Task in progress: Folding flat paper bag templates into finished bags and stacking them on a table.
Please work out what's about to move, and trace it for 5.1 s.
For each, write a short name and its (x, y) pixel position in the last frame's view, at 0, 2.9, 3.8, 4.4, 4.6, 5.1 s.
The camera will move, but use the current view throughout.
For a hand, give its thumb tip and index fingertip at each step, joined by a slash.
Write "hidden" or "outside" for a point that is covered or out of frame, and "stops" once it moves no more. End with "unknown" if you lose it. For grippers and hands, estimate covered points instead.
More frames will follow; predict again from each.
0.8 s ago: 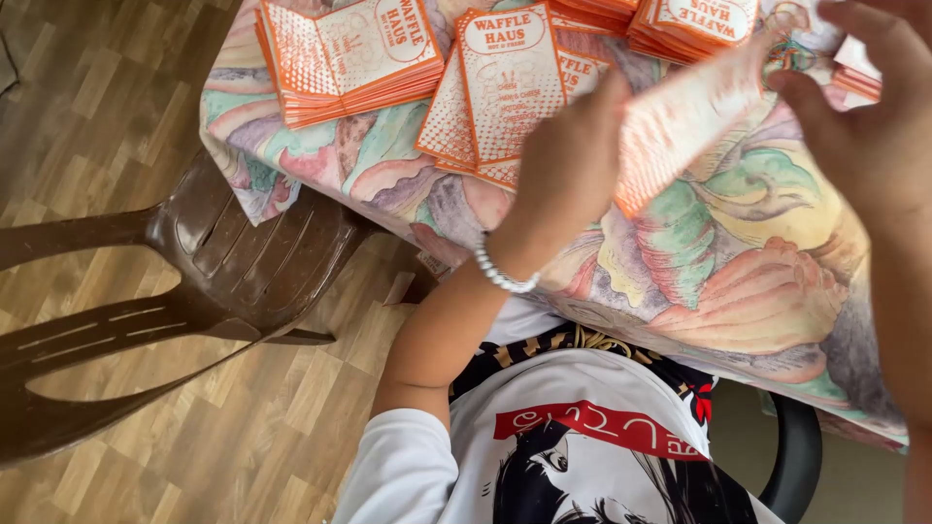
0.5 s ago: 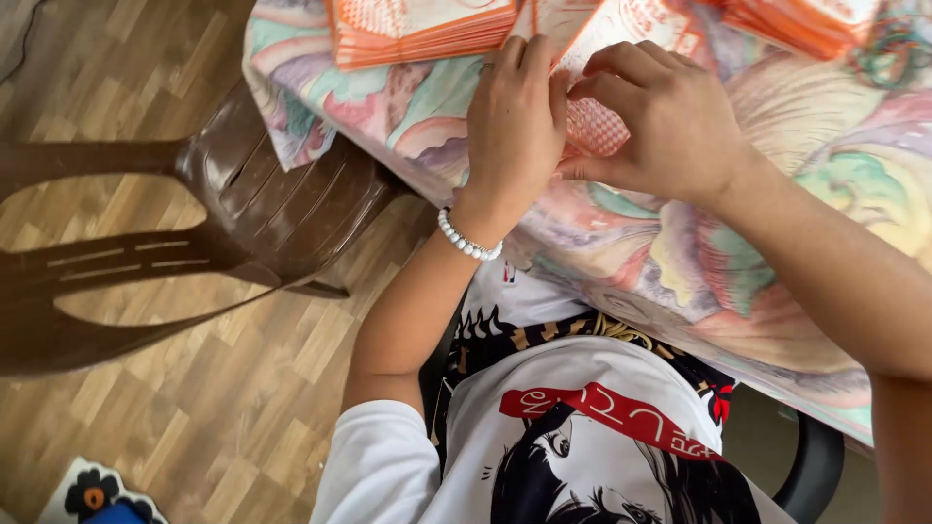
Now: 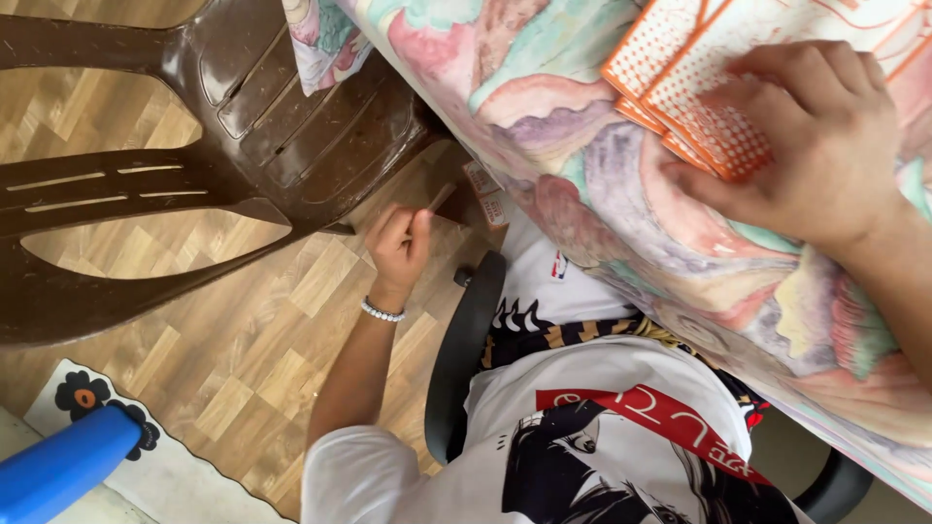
pair of orange waffle paper bags: (486, 195) hidden (537, 215) (789, 320) outside outside
left hand: (424, 211)/(425, 224) (522, 174)/(521, 182) (526, 228)/(517, 223) (774, 343)/(776, 349) outside outside
right hand: (660, 150)/(716, 95) (738, 267)/(790, 171) (757, 133)/(774, 43) (926, 447)/outside outside outside

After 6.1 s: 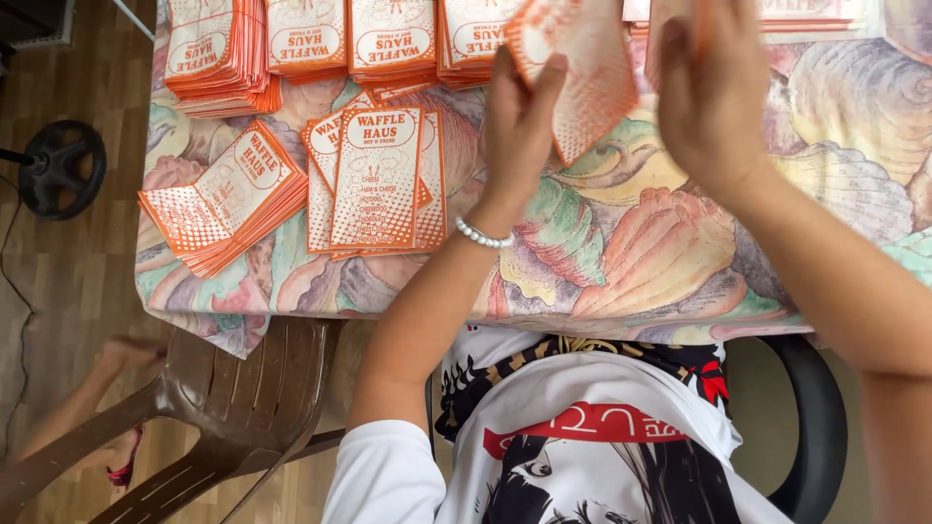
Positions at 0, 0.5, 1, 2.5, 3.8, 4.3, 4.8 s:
small stack of orange waffle paper bags: (373, 180) (373, 180) (364, 193) (424, 161) (407, 145) (427, 167) (410, 192)
pair of orange waffle paper bags: (580, 70) (584, 107) (468, 163) hidden hidden hidden hidden
left hand: (560, 66)/(553, 52) (543, 79)/(536, 62) (358, 204)/(323, 195) (433, 143)/(411, 106) (429, 149)/(417, 123) (452, 196)/(436, 186) (404, 210)/(403, 208)
right hand: (683, 13)/outside (589, 125)/(594, 85) (476, 169)/(477, 125) (481, 135)/(477, 83) (482, 143)/(485, 127) (481, 165)/(482, 137) (453, 134)/(451, 112)

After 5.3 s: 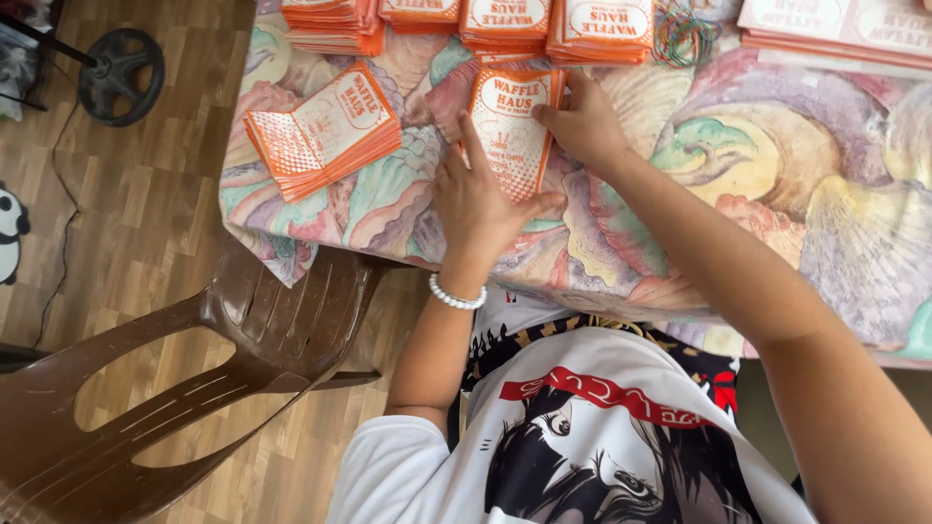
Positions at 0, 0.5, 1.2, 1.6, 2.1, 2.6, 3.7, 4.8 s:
left hand: (569, 197)/(457, 114) (551, 196)/(476, 110) (548, 184)/(491, 131) (548, 190)/(483, 135) (548, 197)/(492, 134) (549, 197)/(501, 139) (550, 225)/(478, 149) (563, 267)/(548, 184)
right hand: (539, 109)/(545, 93) (551, 112)/(560, 57) (552, 123)/(549, 94) (555, 123)/(550, 94) (551, 123)/(549, 79) (493, 141)/(471, 115) (495, 117)/(503, 59) (499, 115)/(486, 88)

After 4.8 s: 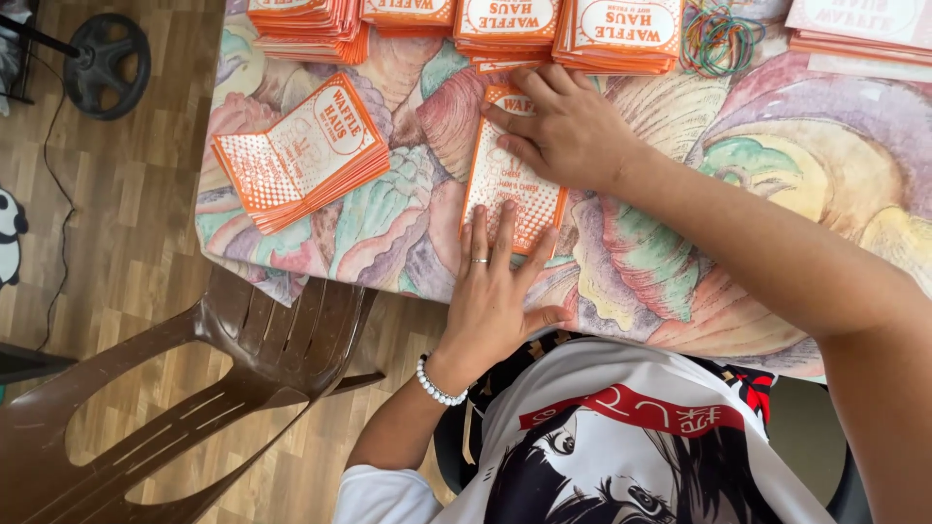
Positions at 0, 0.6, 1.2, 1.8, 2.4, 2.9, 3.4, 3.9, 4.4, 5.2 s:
small stack of orange waffle paper bags: (517, 170) (521, 172) (519, 166) (517, 161) (505, 146) stops
bunch of flat white paper bag templates: (866, 20) (866, 20) (866, 20) (866, 20) (866, 20) (866, 20) outside outside outside (912, 5)
left hand: (572, 320)/(555, 227) (565, 256)/(518, 232) (547, 247)/(514, 233) (546, 241)/(510, 218) (582, 245)/(511, 172) (774, 139)/(778, 98) outside (836, 19)/(837, 45) outside outside
right hand: (499, 141)/(483, 107) (503, 139)/(495, 110) (507, 154)/(506, 103) (509, 171)/(496, 126) (545, 118)/(535, 75) (869, 50)/outside (905, 16)/outside outside (914, 8)/outside (901, 21)/(928, 1)

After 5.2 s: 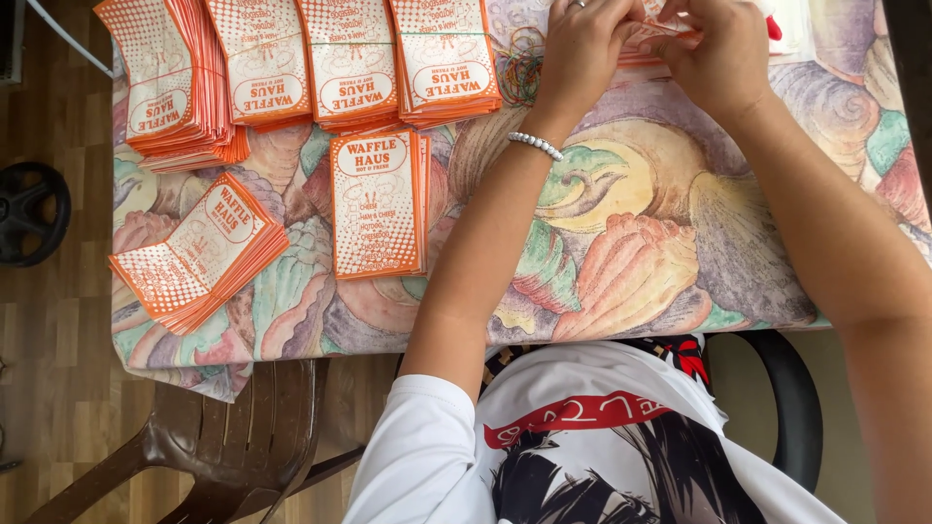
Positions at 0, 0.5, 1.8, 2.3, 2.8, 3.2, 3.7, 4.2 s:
bunch of flat white paper bag templates: (655, 26) (668, 17) (653, 15) (646, 46) (599, 53) (583, 94) (582, 113) (579, 109)
left hand: (636, 22)/(635, 25) (626, 66)/(632, 7) outside (583, 0)/(579, 18) (540, 32)/(541, 5) (498, 104)/(493, 82) (482, 110)/(470, 102) (466, 114)/(474, 113)
right hand: (654, 38)/(662, 22) outside/(732, 37) (662, 28)/(743, 31) outside/(726, 1) (672, 12)/outside (614, 121)/(640, 72) (647, 97)/(692, 34) (648, 93)/(692, 32)

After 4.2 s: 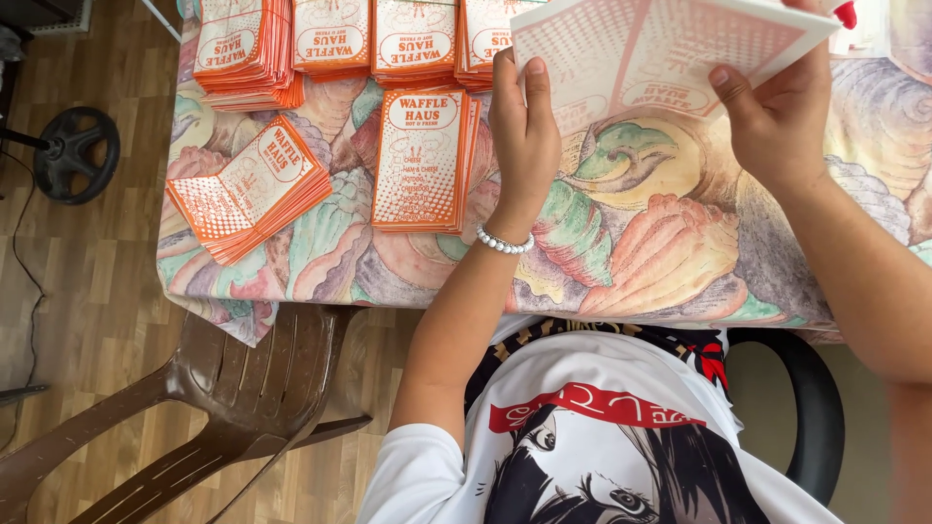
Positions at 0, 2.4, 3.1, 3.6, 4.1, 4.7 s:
bunch of flat white paper bag templates: (655, 61) (633, 74) (659, 119) (662, 111) (667, 109) (654, 171)
left hand: (534, 65)/(540, 68) (528, 74)/(544, 92) (544, 127)/(557, 135) (532, 123)/(545, 144) (532, 131)/(537, 120) (558, 172)/(539, 149)

